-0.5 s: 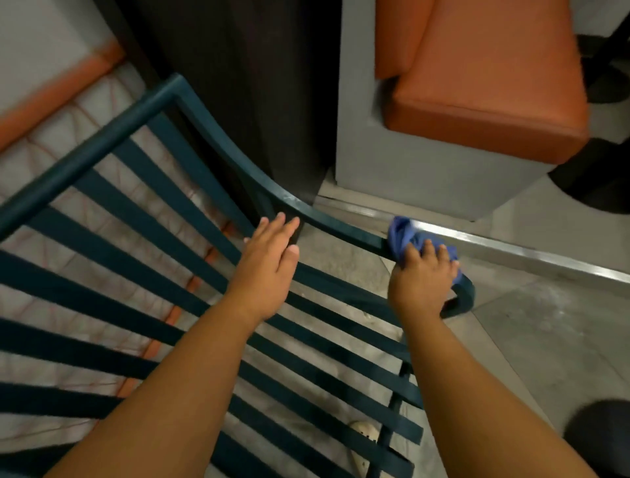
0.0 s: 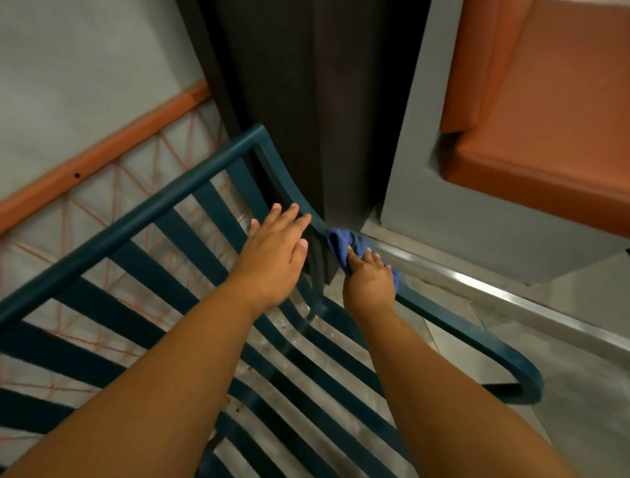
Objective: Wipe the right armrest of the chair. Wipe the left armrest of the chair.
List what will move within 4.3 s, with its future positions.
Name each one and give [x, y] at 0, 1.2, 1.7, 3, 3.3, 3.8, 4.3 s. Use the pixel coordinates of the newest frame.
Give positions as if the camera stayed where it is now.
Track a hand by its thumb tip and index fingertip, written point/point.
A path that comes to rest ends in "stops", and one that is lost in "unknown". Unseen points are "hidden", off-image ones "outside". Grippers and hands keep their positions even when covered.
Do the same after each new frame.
blue cloth: [358, 252] [175, 173] outside outside outside [38, 470] outside
left hand: [303, 231]/[309, 205] outside outside outside outside outside outside
right hand: [355, 277]/[351, 241] [143, 194]/[161, 183] outside outside outside outside/[61, 469] outside

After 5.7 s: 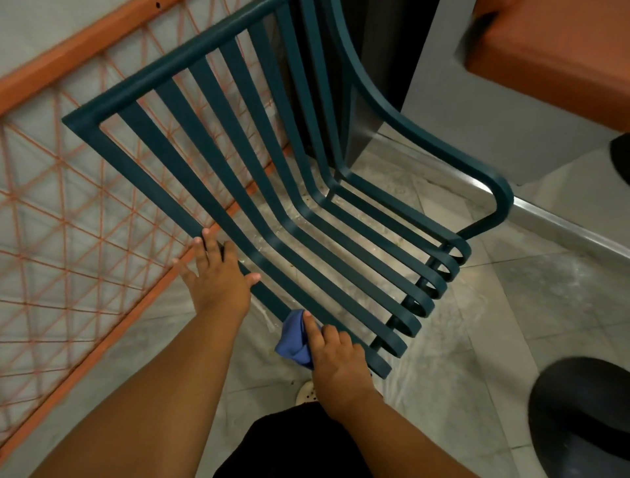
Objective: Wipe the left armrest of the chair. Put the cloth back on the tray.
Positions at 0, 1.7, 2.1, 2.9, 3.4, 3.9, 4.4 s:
blue cloth: [295, 339] [371, 385] [379, 390] outside hidden hidden hidden
left hand: [257, 266]/[226, 231] [350, 358]/[345, 344] [351, 360]/[344, 346] outside unknown
right hand: [313, 355]/[310, 304] [369, 380]/[357, 378] [378, 388]/[368, 392] outside unknown

